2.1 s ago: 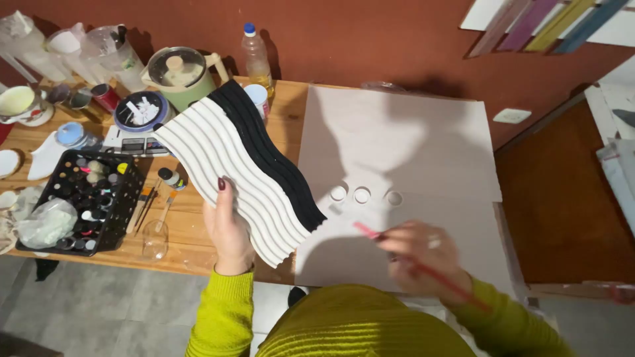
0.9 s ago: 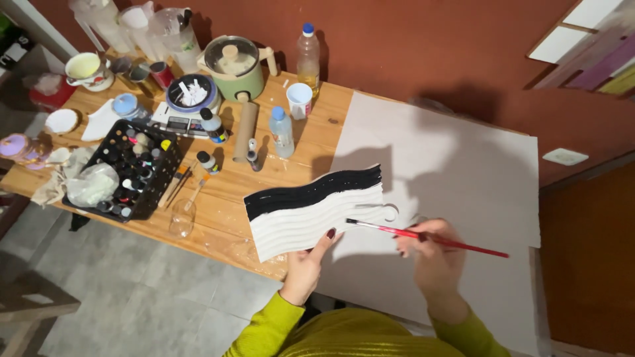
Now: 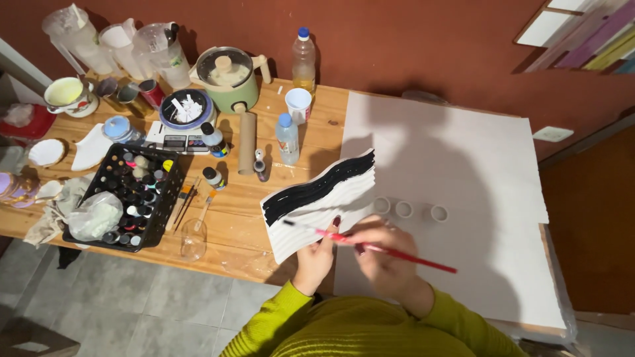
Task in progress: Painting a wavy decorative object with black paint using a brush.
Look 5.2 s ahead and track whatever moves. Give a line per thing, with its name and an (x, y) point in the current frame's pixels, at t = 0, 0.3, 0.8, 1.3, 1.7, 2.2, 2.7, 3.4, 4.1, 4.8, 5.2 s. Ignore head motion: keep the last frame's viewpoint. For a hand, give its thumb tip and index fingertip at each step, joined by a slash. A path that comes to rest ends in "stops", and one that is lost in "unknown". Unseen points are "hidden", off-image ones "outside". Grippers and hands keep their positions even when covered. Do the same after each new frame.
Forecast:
red-handled paintbrush: (370, 246) (387, 241) (379, 259) (418, 251) (412, 263) (410, 265) (402, 280) (401, 274) (415, 236) (419, 228) (430, 208)
left hand: (336, 227)/(334, 216) (335, 228)/(335, 219) (335, 230)/(336, 219) (327, 228)/(330, 218) (324, 231)/(329, 226) (325, 228)/(328, 221) (326, 223)/(331, 209) (328, 220)/(334, 211) (324, 224)/(324, 215) stops
right hand: (365, 245)/(358, 236) (373, 237)/(366, 232) (364, 252)/(361, 245) (405, 241)/(395, 236) (394, 249)/(381, 243) (394, 251)/(381, 245) (389, 264)/(374, 261) (385, 267)/(369, 264) (401, 224)/(394, 218) (405, 215)/(393, 211) (418, 199)/(407, 196)

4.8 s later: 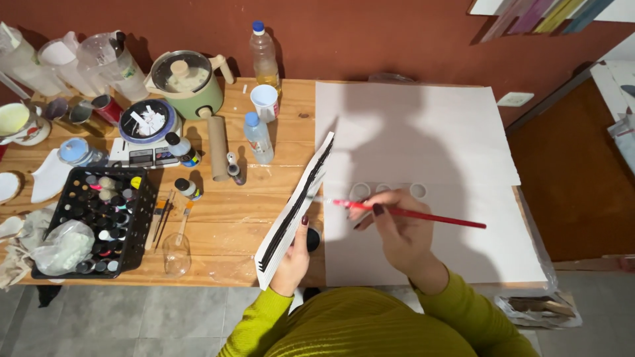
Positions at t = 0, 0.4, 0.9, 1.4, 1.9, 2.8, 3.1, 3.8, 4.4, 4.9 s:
red-handled paintbrush: (397, 211) (405, 190) (406, 190) (402, 182) (408, 177) (412, 168) (414, 169) (408, 174) (407, 185) (389, 221)
right hand: (381, 200)/(369, 198) (391, 183)/(380, 181) (392, 182)/(381, 183) (390, 176)/(380, 177) (396, 171)/(385, 170) (401, 163)/(392, 160) (409, 161)/(399, 159) (399, 166)/(389, 164) (395, 176)/(386, 171) (373, 214)/(363, 208)

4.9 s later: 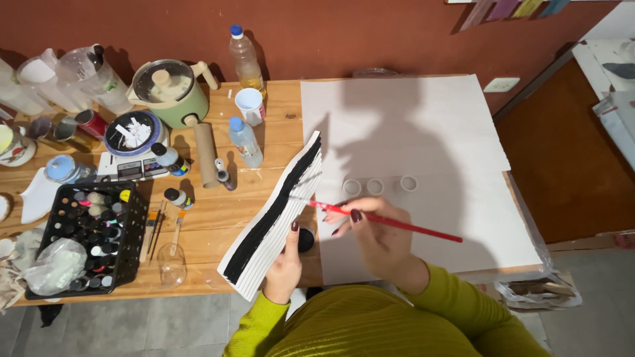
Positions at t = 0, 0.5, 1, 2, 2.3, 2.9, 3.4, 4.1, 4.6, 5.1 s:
wavy ribbed black-and-white decorative tray: (275, 215) (277, 214) (276, 212) (256, 202) (231, 162) (301, 154) (312, 159) (319, 161) (314, 163) (313, 162)
red-handled paintbrush: (374, 217) (348, 258) (372, 212) (438, 165) (434, 203) (404, 192) (420, 201) (408, 241) (403, 220) (401, 240)
left hand: (295, 227)/(291, 215) (298, 232)/(300, 226) (296, 225)/(293, 213) (275, 222)/(265, 207) (217, 181)/(218, 165) (284, 178)/(282, 162) (296, 184)/(294, 173) (302, 195)/(298, 194) stops
right hand: (358, 212)/(348, 206) (336, 255)/(324, 251) (356, 211)/(345, 206) (423, 160)/(419, 153) (433, 194)/(420, 188) (412, 192)/(389, 165) (422, 209)/(409, 183) (406, 241)/(385, 214) (408, 221)/(391, 193) (403, 245)/(379, 217)

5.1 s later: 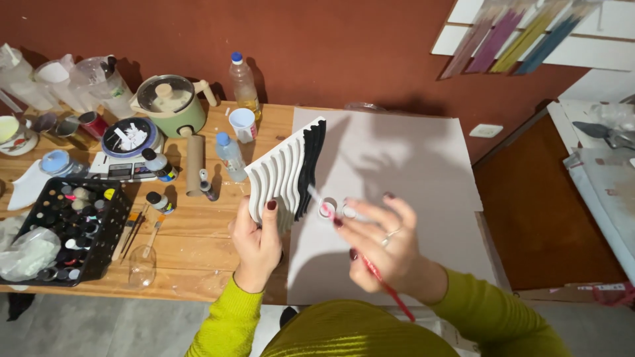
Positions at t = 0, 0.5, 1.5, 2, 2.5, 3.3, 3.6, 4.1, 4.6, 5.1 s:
wavy ribbed black-and-white decorative tray: (288, 173) (284, 174) (282, 172) (275, 174) (267, 177) (250, 177) (247, 178) (244, 180) (222, 182) (177, 226)
red-handled paintbrush: (359, 251) (347, 238) (352, 232) (345, 261) (346, 252) (339, 274) (339, 278) (339, 264) (344, 254) (299, 257)
left hand: (271, 202)/(268, 203) (268, 204)/(266, 201) (267, 200)/(265, 201) (263, 198)/(264, 195) (254, 195)/(257, 189) (236, 189)/(238, 175) (231, 187)/(232, 174) (231, 191)/(232, 178) (207, 197)/(211, 190) (155, 238)/(157, 223)
right hand: (361, 256)/(340, 227) (351, 242)/(336, 215) (354, 229)/(339, 210) (345, 255)/(330, 241) (347, 254)/(332, 240) (337, 267)/(322, 254) (339, 273)/(323, 262) (339, 261)/(323, 247) (337, 255)/(327, 246) (293, 261)/(288, 255)

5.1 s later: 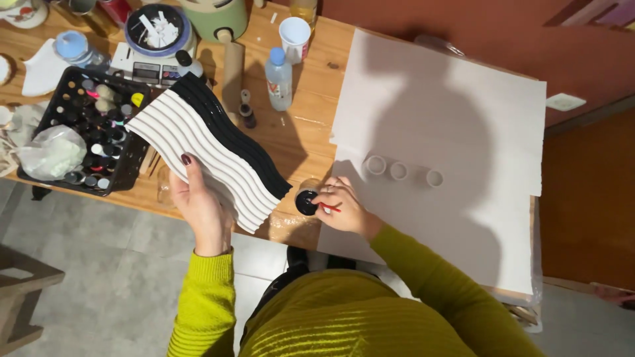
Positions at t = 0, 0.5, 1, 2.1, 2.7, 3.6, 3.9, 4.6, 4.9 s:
wavy ribbed black-and-white decorative tray: (210, 151) (250, 145) (285, 133) (287, 136) (287, 134) (297, 132) (296, 131) (288, 127) (287, 125)
red-handled paintbrush: (325, 206) (424, 194) (368, 197) (370, 202) (395, 217) (451, 139) (455, 152) (370, 191) (354, 207)
left hand: (187, 159)/(189, 143) (219, 156)/(229, 140) (256, 157)/(269, 157) (259, 159)/(269, 158) (258, 156)/(266, 157) (263, 152)/(271, 145) (262, 150)/(271, 147) stops
right hand: (319, 209)/(314, 202) (410, 196)/(398, 181) (371, 194)/(350, 173) (371, 202)/(351, 179) (390, 204)/(373, 185) (404, 134)/(385, 128) (408, 133)/(390, 127) (374, 185)/(361, 161) (358, 198)/(346, 184)

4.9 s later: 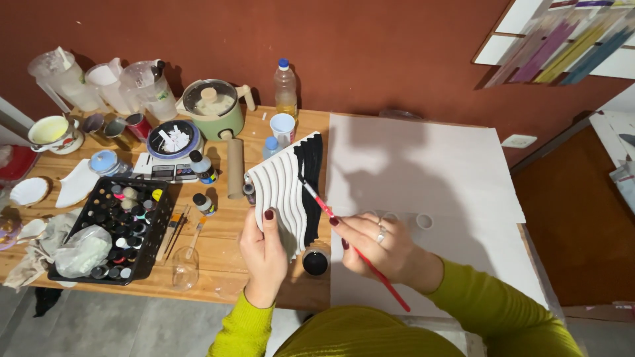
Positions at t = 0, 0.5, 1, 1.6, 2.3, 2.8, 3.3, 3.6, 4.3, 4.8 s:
red-handled paintbrush: (353, 243) (353, 266) (377, 231) (373, 242) (392, 218) (394, 221) (369, 245) (363, 240) (368, 246) (391, 233)
right hand: (355, 235)/(342, 225) (349, 256)/(337, 244) (367, 220)/(350, 210) (364, 229)/(365, 233) (386, 207)/(373, 203) (382, 205)/(369, 198) (361, 244)/(352, 228) (359, 241)/(348, 225) (361, 241)/(352, 228) (376, 219)/(368, 213)

